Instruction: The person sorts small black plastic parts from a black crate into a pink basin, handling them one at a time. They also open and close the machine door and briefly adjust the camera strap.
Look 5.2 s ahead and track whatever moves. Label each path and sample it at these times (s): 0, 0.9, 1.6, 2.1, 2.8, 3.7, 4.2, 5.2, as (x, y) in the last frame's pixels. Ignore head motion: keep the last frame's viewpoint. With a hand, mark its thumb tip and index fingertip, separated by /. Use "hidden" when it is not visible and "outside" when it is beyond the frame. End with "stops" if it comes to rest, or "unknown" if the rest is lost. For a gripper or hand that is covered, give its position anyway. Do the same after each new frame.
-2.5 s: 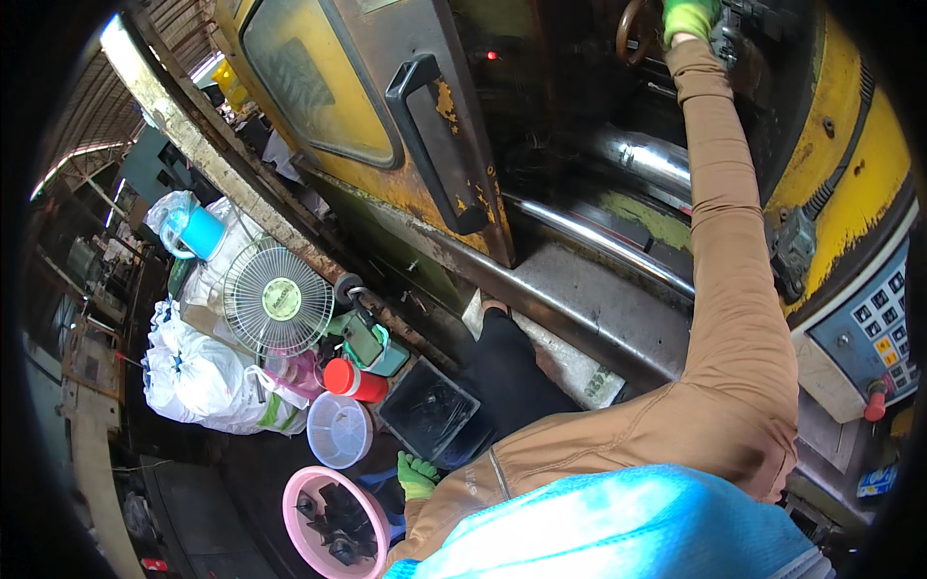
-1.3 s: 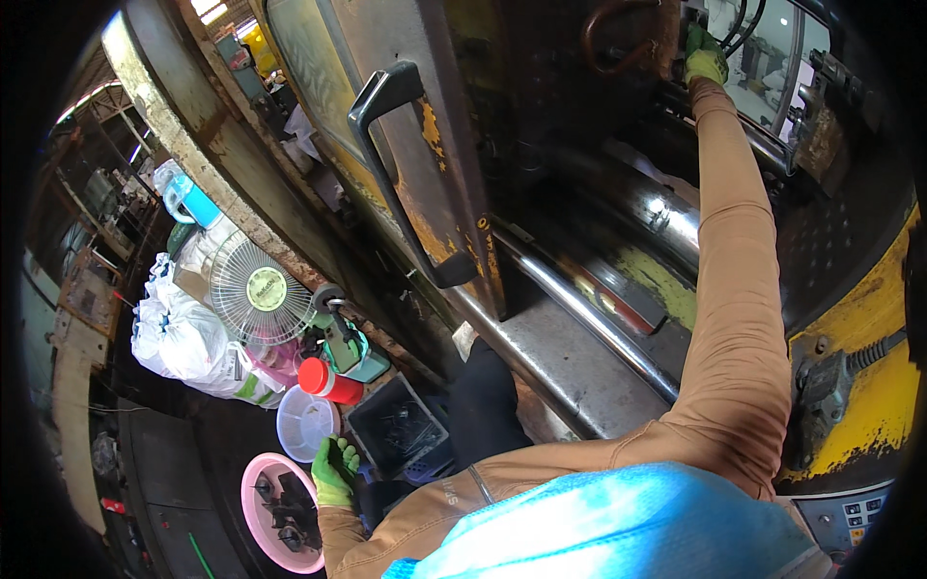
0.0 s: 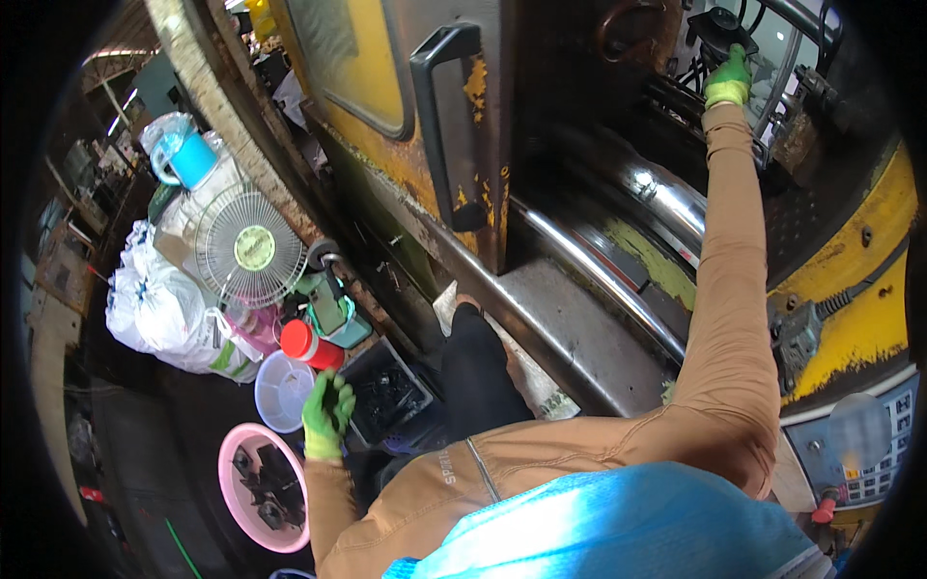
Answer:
yellow and grey sliding machine door with window: (394, 96) (402, 87) (435, 78) (519, 126) (611, 141) (619, 153) stops
square black plastic part: (720, 32) (272, 449) hidden hidden hidden hidden hidden hidden
left hand: (320, 378)/(332, 374) (277, 458)/(268, 447) (299, 456)/(290, 448) (390, 455)/(390, 458) (383, 449)/(392, 452) stops
right hand: (722, 49)/(728, 50) (494, 95)/(509, 92) (558, 135)/(546, 119) (561, 223)/(658, 186) (657, 261)/(683, 223) (657, 259)/(677, 225) (653, 256)/(670, 221) (644, 249)/(661, 217)

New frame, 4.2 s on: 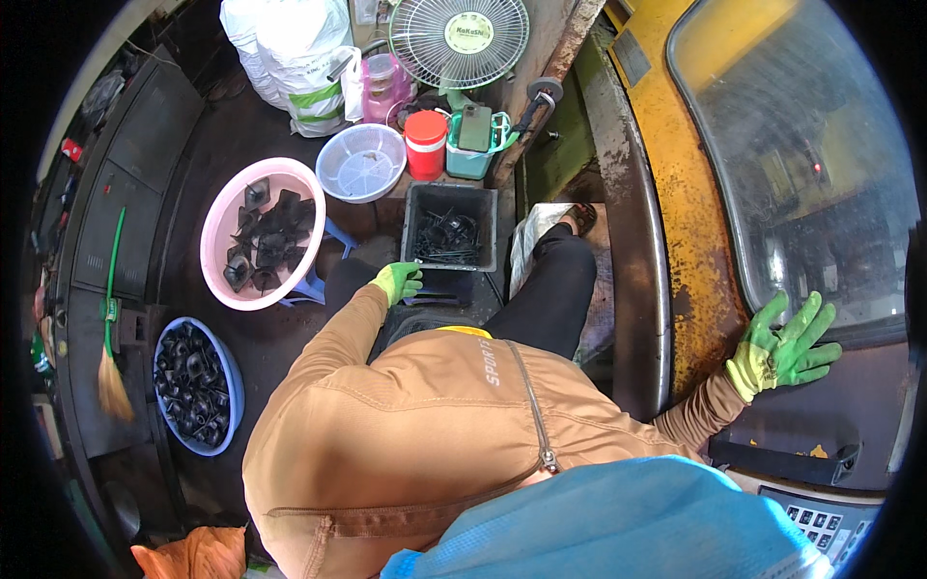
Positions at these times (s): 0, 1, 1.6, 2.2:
left hand: (419, 263)/(422, 272) (418, 263)/(421, 271) (417, 262)/(420, 268) (415, 235)/(427, 235)
right hand: (790, 300)/(817, 290) (788, 292)/(815, 285) (787, 294)/(813, 286) (779, 276)/(811, 270)

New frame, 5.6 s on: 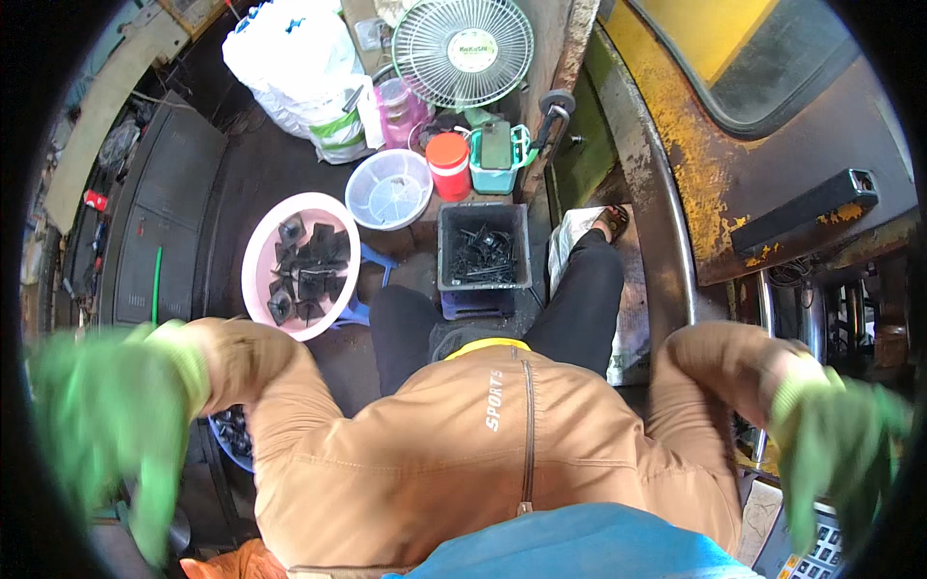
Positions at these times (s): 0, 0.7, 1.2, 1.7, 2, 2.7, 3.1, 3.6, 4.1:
left hand: (152, 421)/(46, 270) (473, 312)/(471, 288) unknown

